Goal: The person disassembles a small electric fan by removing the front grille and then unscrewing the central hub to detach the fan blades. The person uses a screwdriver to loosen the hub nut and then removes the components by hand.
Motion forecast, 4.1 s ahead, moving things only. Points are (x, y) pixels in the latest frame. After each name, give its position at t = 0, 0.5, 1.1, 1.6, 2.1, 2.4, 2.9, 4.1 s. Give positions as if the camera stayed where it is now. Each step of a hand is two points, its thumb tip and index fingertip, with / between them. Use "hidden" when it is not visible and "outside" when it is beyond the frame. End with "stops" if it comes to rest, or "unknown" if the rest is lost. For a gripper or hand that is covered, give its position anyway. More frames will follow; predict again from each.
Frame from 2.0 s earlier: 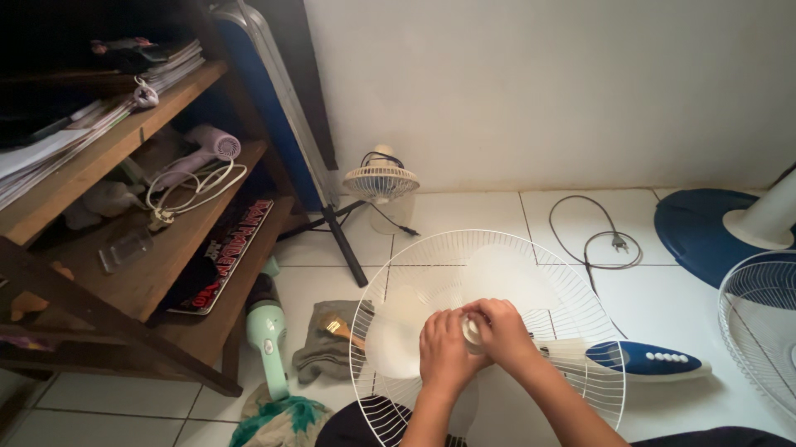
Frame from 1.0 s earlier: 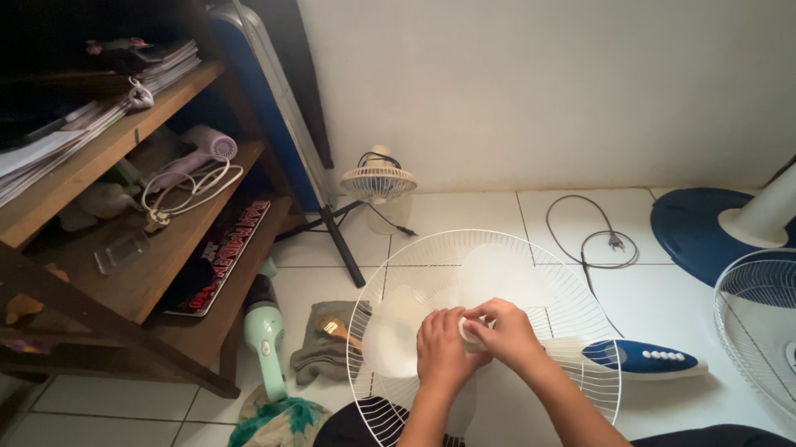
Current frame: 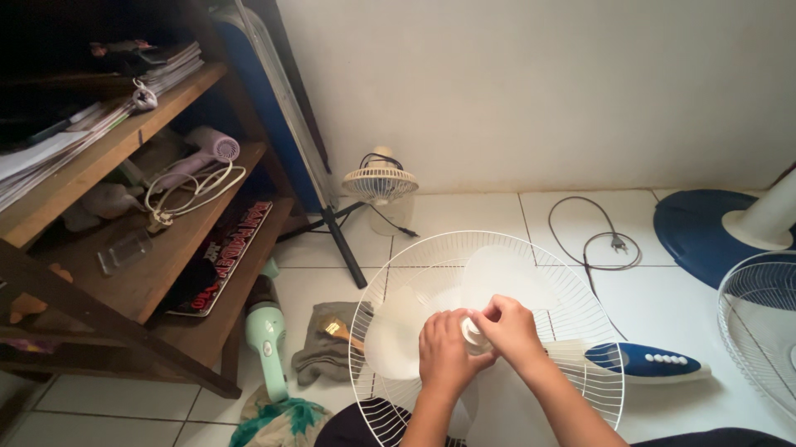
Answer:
right hand: (470, 313)/(483, 315) (475, 318)/(469, 312) (469, 326)/(483, 322) (472, 330)/(466, 320) (468, 321)/(484, 320) (466, 326)/(463, 318) (470, 331)/(470, 319) (471, 331)/(477, 320)

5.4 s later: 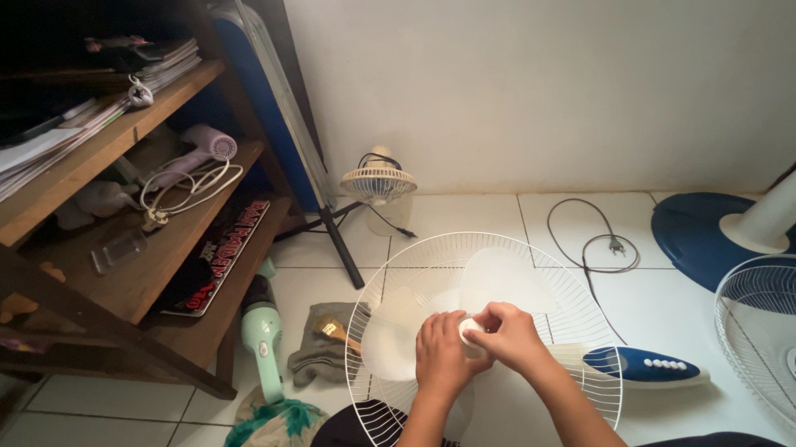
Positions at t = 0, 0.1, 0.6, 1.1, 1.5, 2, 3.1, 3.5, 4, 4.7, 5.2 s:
right hand: (468, 333)/(481, 325) (466, 331)/(483, 326) (472, 336)/(472, 315) (465, 329)/(484, 325) (477, 339)/(468, 319) (477, 334)/(476, 320) (481, 339)/(475, 323) (483, 341)/(467, 320) (481, 337)/(468, 316) (480, 338)/(470, 318) (474, 339)/(473, 323)

